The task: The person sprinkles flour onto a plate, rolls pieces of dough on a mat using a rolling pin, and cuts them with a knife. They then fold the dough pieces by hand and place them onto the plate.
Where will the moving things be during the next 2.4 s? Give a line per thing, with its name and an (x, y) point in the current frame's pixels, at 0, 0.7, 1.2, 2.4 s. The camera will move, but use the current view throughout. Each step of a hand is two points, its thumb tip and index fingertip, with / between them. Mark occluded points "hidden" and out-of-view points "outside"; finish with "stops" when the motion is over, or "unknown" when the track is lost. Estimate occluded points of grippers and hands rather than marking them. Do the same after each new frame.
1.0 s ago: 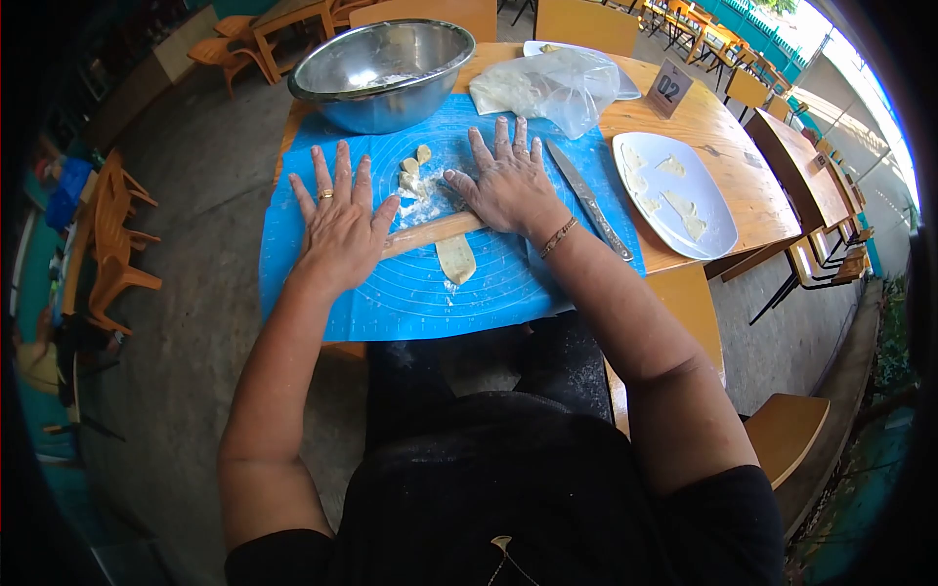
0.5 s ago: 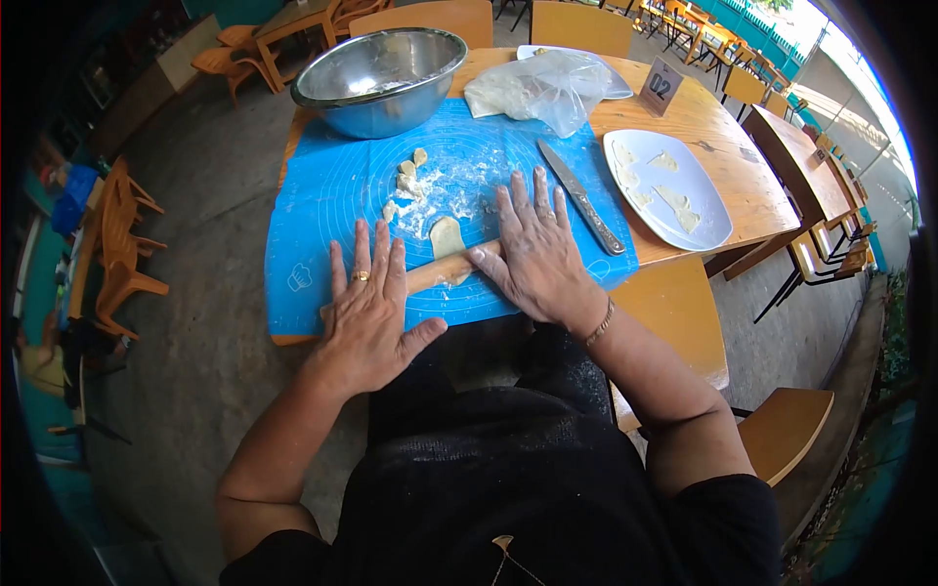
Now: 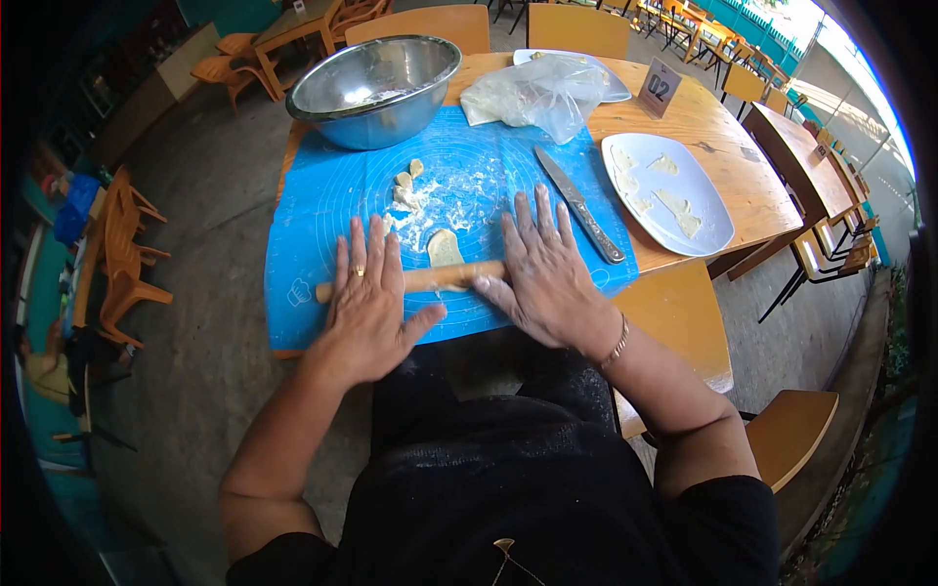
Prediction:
wooden rolling pin: (434, 278) (432, 287) (440, 325) (581, 132)
flattened dough piece: (446, 253) (446, 253) (446, 253) (502, 208)
left hand: (445, 309)/(387, 231) (434, 313)/(386, 242) (411, 352)/(398, 308) (484, 185)/(471, 163)
right hand: (479, 279)/(513, 208) (475, 299)/(506, 219) (531, 314)/(508, 291) (662, 226)/(664, 197)

